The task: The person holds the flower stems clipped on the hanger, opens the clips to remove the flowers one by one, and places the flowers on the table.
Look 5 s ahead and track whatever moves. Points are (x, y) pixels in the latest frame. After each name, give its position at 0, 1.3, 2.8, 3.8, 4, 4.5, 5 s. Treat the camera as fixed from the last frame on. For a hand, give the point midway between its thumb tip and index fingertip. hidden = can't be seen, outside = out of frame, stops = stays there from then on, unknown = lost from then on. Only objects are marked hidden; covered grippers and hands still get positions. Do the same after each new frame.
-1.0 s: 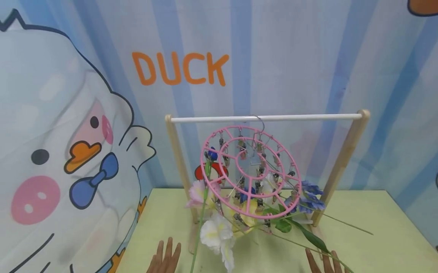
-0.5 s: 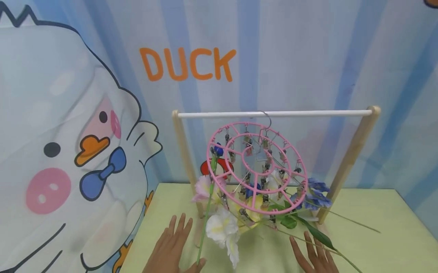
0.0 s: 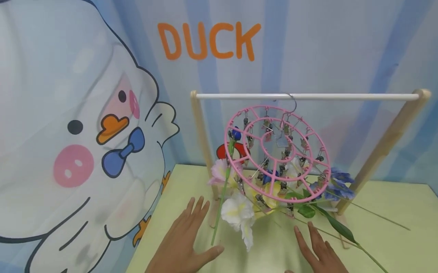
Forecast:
left hand: (216, 215) (215, 201) (221, 182) (222, 172) (223, 171) (226, 168) (227, 164)
right hand: (283, 243) (264, 237) (246, 224) (245, 225) (244, 226) stops

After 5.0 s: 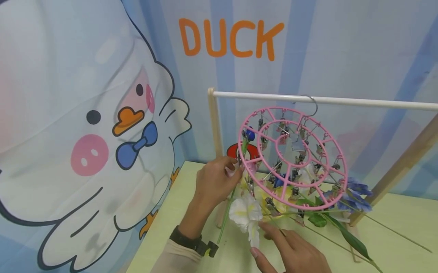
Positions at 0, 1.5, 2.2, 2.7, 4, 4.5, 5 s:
blue tulip with green stem: (240, 168) (237, 163) (239, 166) (241, 171) (242, 185) (249, 190) (248, 186)
left hand: (238, 164) (235, 162) (237, 169) (239, 173) (240, 186) (240, 190) (245, 184)
right hand: (250, 231) (227, 239) (232, 226) (240, 213) (246, 199) stops

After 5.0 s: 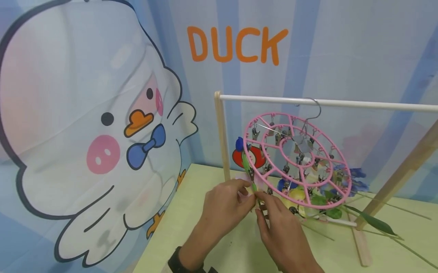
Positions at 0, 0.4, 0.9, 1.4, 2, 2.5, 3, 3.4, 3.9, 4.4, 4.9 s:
blue tulip with green stem: (253, 187) (253, 184) (251, 180) (250, 180) (248, 183) (247, 189) (248, 193) (249, 200) (254, 206) (254, 209) (253, 210)
left hand: (250, 186) (250, 182) (250, 179) (249, 181) (245, 186) (245, 192) (245, 198) (246, 203) (251, 209) (255, 212) (253, 206)
right hand: (252, 197) (251, 198) (250, 198) (250, 198) (249, 198) (249, 193) (251, 188) (251, 186) (254, 190) (255, 189) (253, 183)

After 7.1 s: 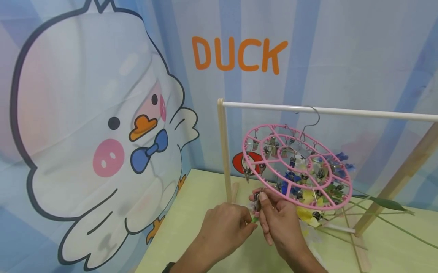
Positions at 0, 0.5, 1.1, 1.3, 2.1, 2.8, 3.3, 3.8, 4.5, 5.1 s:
blue tulip with green stem: (255, 219) (249, 218) (238, 207) (235, 206) (220, 203) (212, 206) (205, 207) (206, 208) (211, 211) (213, 212)
left hand: (251, 219) (245, 219) (231, 216) (229, 216) (216, 213) (209, 214) (204, 216) (205, 215) (209, 217) (211, 218)

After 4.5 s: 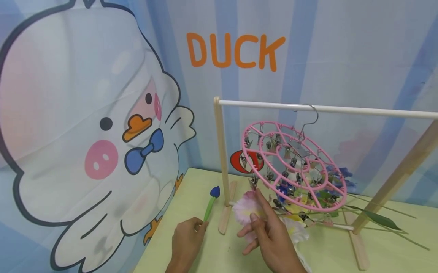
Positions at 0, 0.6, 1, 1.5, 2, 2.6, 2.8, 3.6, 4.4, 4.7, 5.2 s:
blue tulip with green stem: (209, 211) (215, 210) (217, 211) (218, 214) (219, 215) (220, 215) (220, 215) (219, 215) (212, 218) stops
left hand: (207, 217) (209, 217) (209, 219) (211, 221) (212, 223) (212, 224) (212, 225) (211, 226) (210, 224) (209, 220) (213, 214)
right hand: (250, 195) (251, 196) (250, 196) (249, 196) (249, 199) (250, 203) (255, 202) (272, 203) stops

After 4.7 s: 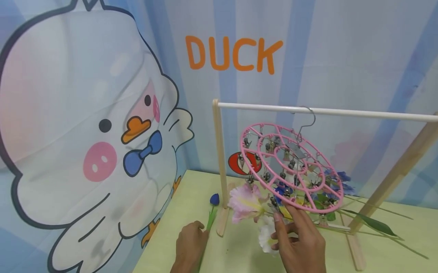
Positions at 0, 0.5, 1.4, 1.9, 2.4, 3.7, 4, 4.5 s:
left hand: (207, 222) (212, 216) (217, 214) (218, 213) (221, 211) (229, 210) (231, 210) (237, 208)

